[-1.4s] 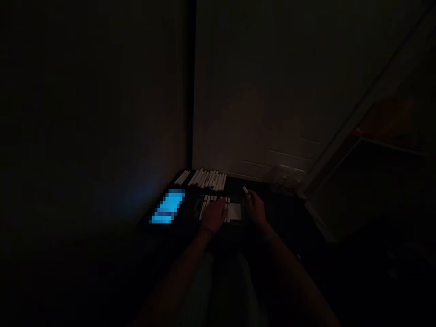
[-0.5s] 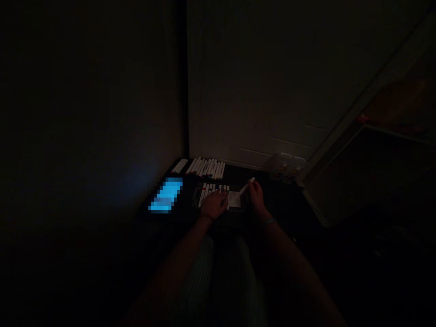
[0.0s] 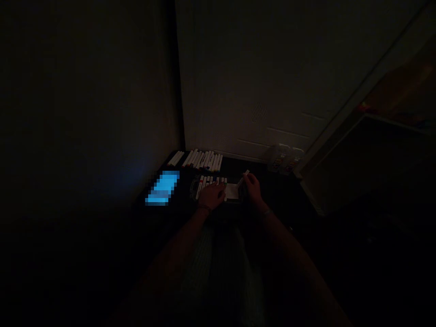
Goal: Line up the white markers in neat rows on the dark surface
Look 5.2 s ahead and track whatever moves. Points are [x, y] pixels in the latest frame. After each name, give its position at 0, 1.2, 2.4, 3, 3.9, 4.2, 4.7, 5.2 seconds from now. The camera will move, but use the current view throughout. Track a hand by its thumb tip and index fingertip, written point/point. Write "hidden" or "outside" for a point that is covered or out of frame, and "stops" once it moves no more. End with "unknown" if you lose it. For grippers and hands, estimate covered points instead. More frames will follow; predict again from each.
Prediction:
white marker: [243, 179] [238, 180] [232, 184] [228, 185] stops
right hand: [246, 176]/[244, 176] [241, 176]/[239, 178] [234, 178]/[233, 174] [231, 179]/[231, 176] [230, 181]/[230, 178] stops

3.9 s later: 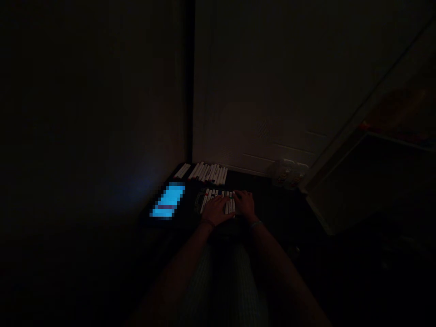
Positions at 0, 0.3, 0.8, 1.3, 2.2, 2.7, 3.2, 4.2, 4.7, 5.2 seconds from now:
left hand: [234, 214]/[231, 198] [234, 213]/[231, 199] [234, 213]/[232, 202] [234, 213]/[231, 199] [234, 213]/[233, 203] [234, 213]/[232, 202] [235, 209]/[229, 196] [229, 207]/[232, 199] [216, 219]/[219, 198] [217, 219]/[221, 201]
right hand: [235, 195]/[235, 192] [234, 196]/[236, 189] [235, 196]/[237, 189] [234, 196]/[237, 190] [237, 196]/[234, 192] [237, 197]/[237, 190] [237, 195]/[236, 191] [231, 198]/[232, 190] [229, 198]/[229, 189] [225, 209]/[224, 197]

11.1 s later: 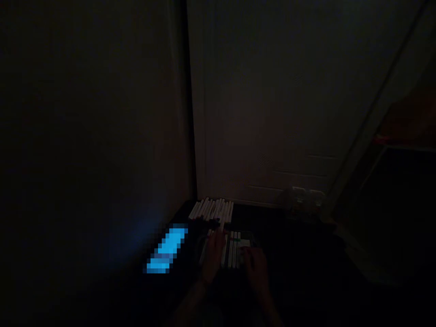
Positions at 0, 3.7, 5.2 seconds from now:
small bunch of white markers: [221, 228] [249, 250] [246, 246]
left hand: [220, 233]/[224, 231] [250, 272]/[247, 252] [248, 266]/[251, 255]
right hand: [247, 254]/[244, 249] [254, 233]/[249, 235] [256, 234]/[249, 228]

